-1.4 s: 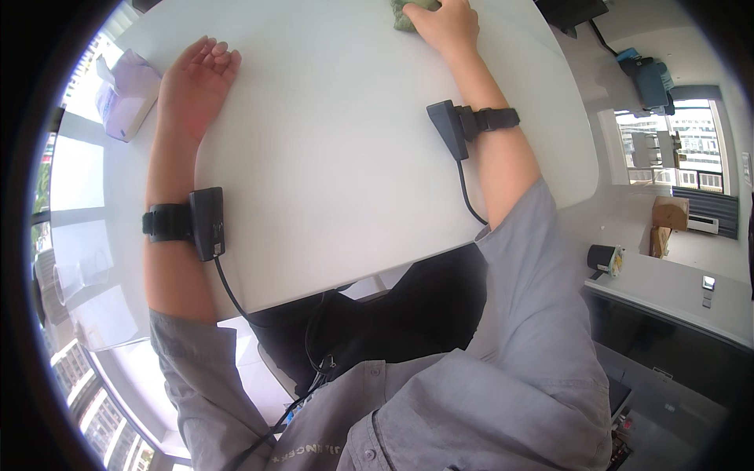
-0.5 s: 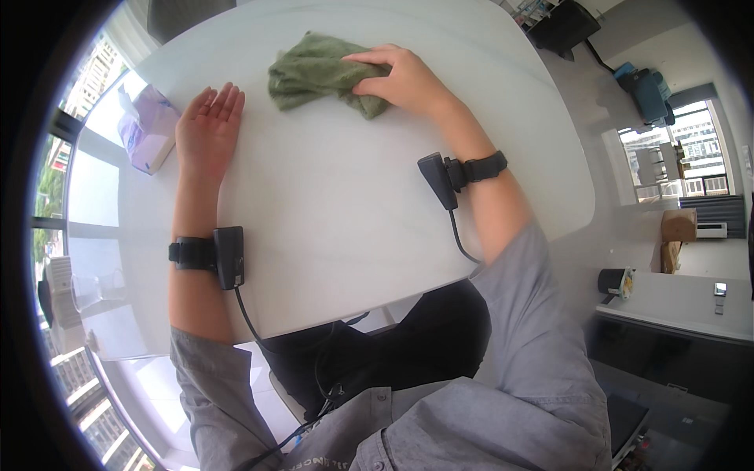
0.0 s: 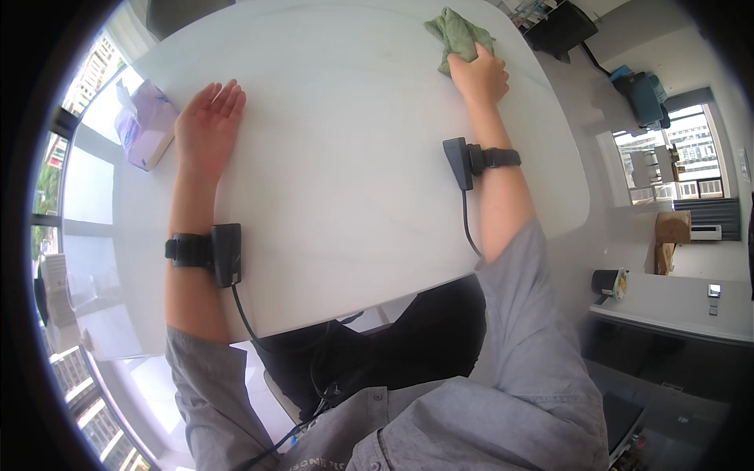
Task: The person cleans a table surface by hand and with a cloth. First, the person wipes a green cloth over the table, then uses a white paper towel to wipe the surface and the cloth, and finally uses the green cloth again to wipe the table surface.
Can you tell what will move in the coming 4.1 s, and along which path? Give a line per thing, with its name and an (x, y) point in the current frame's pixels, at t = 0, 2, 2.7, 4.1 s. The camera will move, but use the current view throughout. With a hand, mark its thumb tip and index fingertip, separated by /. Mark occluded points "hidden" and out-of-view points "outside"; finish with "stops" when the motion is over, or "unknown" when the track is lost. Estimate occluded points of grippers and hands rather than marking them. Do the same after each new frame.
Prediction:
green cloth: (459, 39) (301, 103) (316, 111) (229, 85)
left hand: (209, 85)/(222, 80) (188, 83)/(200, 91) (284, 134)/(298, 92) (161, 102)/(185, 101)
right hand: (456, 55)/(476, 43) (343, 128)/(325, 96) (402, 50)/(406, 57) (431, 35)/(429, 39)

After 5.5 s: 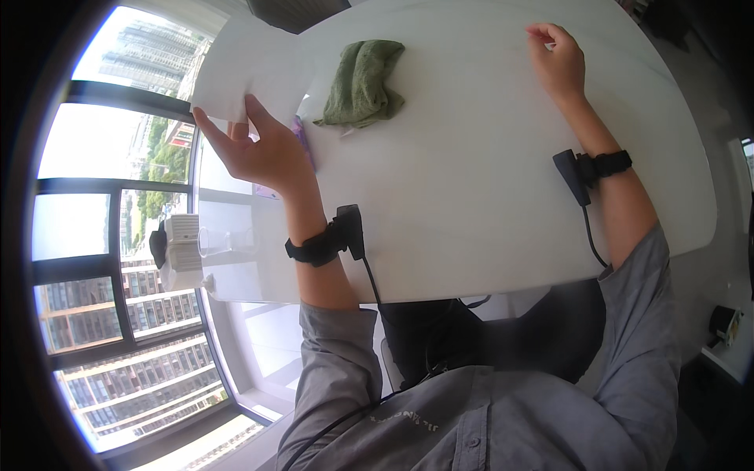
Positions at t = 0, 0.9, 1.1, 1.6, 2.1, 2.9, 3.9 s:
purple tissue pack: (295, 147) (281, 142) (266, 165) stops
white paper towel: (253, 73) (231, 119) (211, 127) (273, 65) (437, 92) (480, 77) (475, 80)
white paper towel: hidden hidden hidden hidden (450, 174) (450, 174) (359, 71)
left hand: (254, 94)/(201, 103) (199, 133)/(204, 129) (184, 135)/(192, 132) (282, 70)/(288, 74) (363, 97)/(353, 79) (406, 195)/(388, 178) (352, 64)/(338, 74)
right hand: (533, 32)/(530, 26) (529, 33)/(526, 32) (524, 32)/(522, 33) (438, 86)/(434, 43) (480, 40)/(470, 54) (509, 40)/(510, 58) (506, 44)/(514, 66)

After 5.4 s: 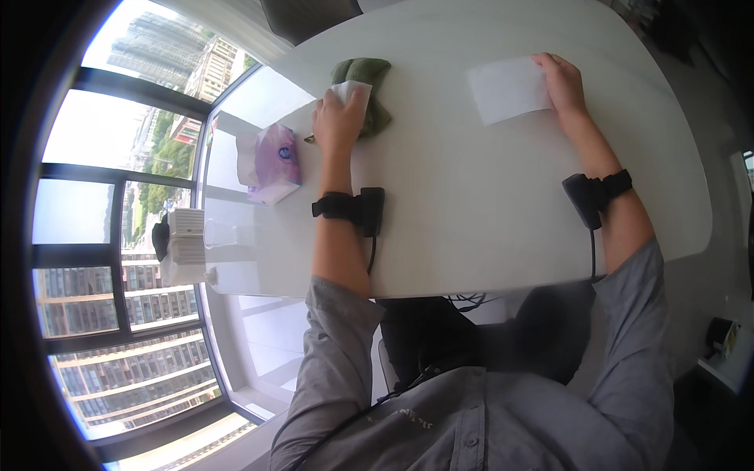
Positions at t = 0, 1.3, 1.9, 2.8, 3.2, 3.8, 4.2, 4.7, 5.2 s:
green cloth: (365, 94) (365, 94) (365, 94) (408, 100) (433, 104) (368, 98) (459, 112) (381, 99) (429, 100)
white paper towel: (509, 89) (465, 127) (388, 95) (415, 102) (431, 108) (373, 90) (458, 115) (378, 90) (433, 98)
white paper towel: (351, 97) (367, 98) hidden hidden hidden hidden hidden hidden hidden
left hand: (363, 87)/(335, 92) (460, 96)/(450, 74) (358, 76)/(337, 75) (421, 106)/(383, 87) (426, 105)/(403, 85) (383, 94)/(354, 90) (460, 131)/(439, 86) (373, 99)/(348, 88) (441, 116)/(416, 78)
right hand: (535, 53)/(543, 72) (492, 82)/(467, 93) (466, 99)/(457, 99) (480, 84)/(466, 89) (540, 49)/(530, 53) (528, 55)/(522, 59) (531, 53)/(525, 56) (536, 54)/(531, 58) (531, 55)/(528, 61)

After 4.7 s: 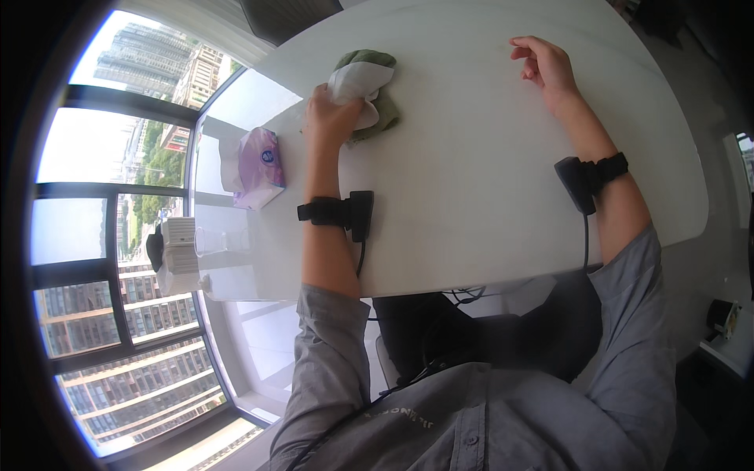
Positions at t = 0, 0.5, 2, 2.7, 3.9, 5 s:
green cloth: (365, 94) (421, 90) (271, 29) (323, 65) (384, 65) (506, 160)
white paper towel: (359, 86) (415, 90) (269, 90) (322, 83) (355, 78) (330, 144)
left hand: (355, 96)/(329, 86) (424, 108)/(397, 71) (260, 87)/(247, 87) (337, 83)/(323, 79) (361, 92)/(348, 61) (304, 143)/(315, 149)
right hand: (518, 39)/(513, 43) (513, 40)/(511, 47) (525, 35)/(520, 41) (523, 35)/(516, 40) (514, 35)/(513, 48) (506, 28)/(500, 38)

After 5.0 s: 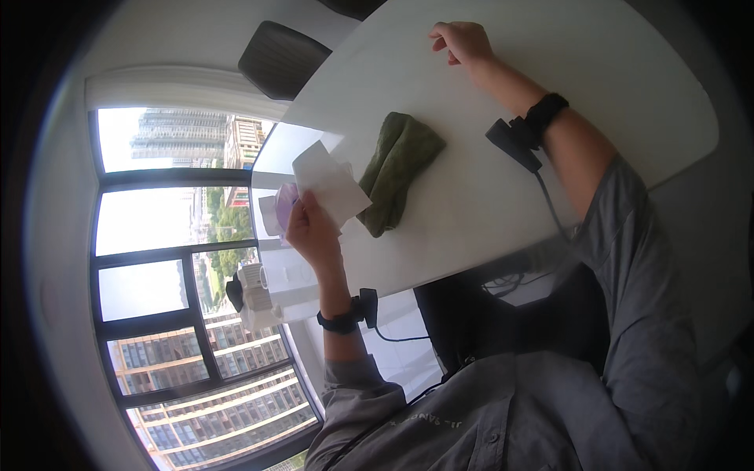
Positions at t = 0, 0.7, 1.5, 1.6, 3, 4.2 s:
white paper towel: (329, 185) (391, 181) (374, 179) (363, 178) (385, 167) (391, 138)
left hand: (307, 191)/(320, 191) (395, 189)/(365, 166) (367, 197)/(359, 171) (354, 197)/(351, 173) (387, 178)/(359, 147) (389, 148)/(374, 134)
right hand: (431, 31)/(434, 41) (434, 31)/(437, 40) (429, 34)/(434, 43) (429, 34)/(433, 43) (426, 38)/(429, 48) (442, 44)/(444, 45)

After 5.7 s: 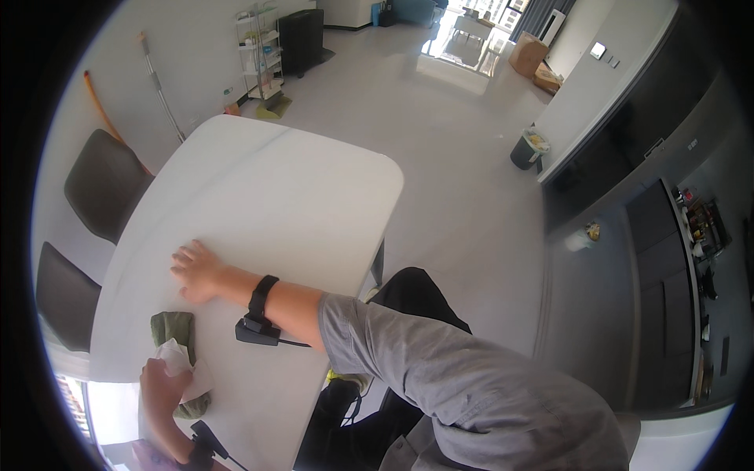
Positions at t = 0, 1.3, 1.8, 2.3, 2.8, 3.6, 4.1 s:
white paper towel: (180, 365) (165, 363) (129, 368) (186, 353) (191, 366) outside outside
left hand: (183, 374)/(162, 366) (152, 371)/(149, 376) (120, 377)/(114, 365) (179, 376)/(172, 355) (183, 370)/(172, 362) outside outside
right hand: (183, 290)/(174, 266) (187, 282)/(178, 258) (188, 279)/(178, 257) (188, 279)/(178, 255) (187, 280)/(177, 255) (190, 270)/(179, 249) (192, 270)/(182, 252)

